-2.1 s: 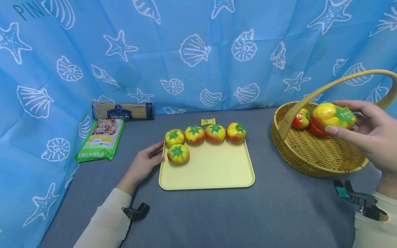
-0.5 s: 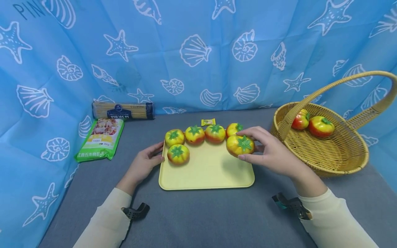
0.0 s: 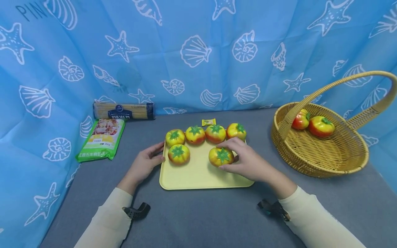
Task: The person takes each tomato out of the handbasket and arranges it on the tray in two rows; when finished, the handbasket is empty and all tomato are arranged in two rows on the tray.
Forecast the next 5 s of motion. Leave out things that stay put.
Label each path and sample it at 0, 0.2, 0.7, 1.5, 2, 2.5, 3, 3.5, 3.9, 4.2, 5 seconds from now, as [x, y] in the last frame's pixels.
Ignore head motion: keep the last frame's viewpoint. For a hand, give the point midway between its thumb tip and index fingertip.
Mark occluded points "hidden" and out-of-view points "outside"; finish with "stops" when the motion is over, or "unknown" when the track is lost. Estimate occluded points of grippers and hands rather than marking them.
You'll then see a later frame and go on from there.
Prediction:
yellow-red tomato: [221, 157] [213, 157] [203, 153] [200, 153] stops
right hand: [222, 158] [215, 158] [203, 154] [201, 153] [202, 151] [210, 143] [233, 139] [266, 127] [298, 120] [325, 116] [355, 101]

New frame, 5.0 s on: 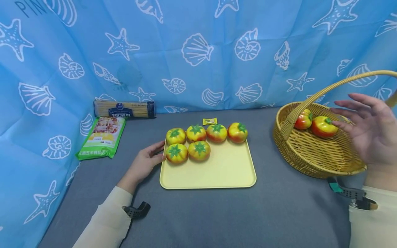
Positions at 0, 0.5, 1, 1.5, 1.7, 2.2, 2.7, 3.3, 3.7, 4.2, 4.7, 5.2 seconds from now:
yellow-red tomato: [324, 127] [324, 127] [324, 127] [323, 127] [316, 134] [313, 137] [311, 137] [316, 133] [319, 129] [326, 121] [332, 118] [329, 119]
right hand: [360, 101] [351, 107] [338, 113] [325, 122] [320, 126] [314, 132] [313, 133] [316, 129] [319, 124] [327, 117] [333, 114] [330, 117]

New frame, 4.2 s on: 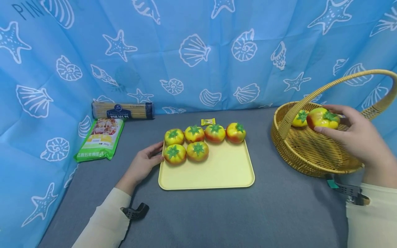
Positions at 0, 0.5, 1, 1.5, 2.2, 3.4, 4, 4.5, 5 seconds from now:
yellow-red tomato: [323, 120] [328, 116] [325, 117] [306, 122] [253, 138] [225, 151] [221, 150] stops
right hand: [324, 116] [329, 113] [326, 115] [307, 122] [252, 140] [226, 151] stops

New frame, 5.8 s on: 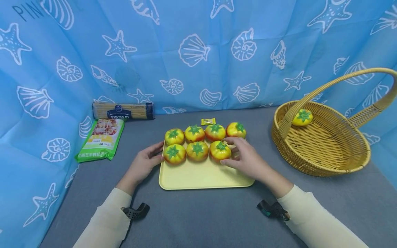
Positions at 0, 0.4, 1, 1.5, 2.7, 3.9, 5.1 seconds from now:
right hand: [227, 150] [233, 141] [249, 130] [277, 119] [371, 98] [333, 97] [306, 97]

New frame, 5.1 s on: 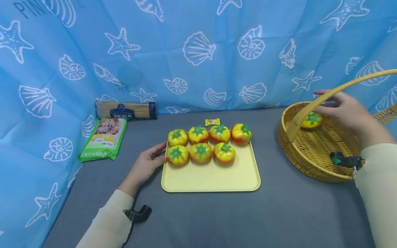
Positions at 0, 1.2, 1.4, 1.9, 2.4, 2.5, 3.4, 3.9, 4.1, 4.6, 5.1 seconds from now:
yellow-red tomato: [311, 120] [315, 123] [320, 120] [325, 123] [325, 133] [323, 134] [293, 150] [259, 160] [253, 160] [247, 155] hidden
right hand: [316, 98] [313, 117] [318, 113] [322, 118] [320, 129] [319, 131] [290, 148] [257, 159] [251, 158] [248, 153] unknown

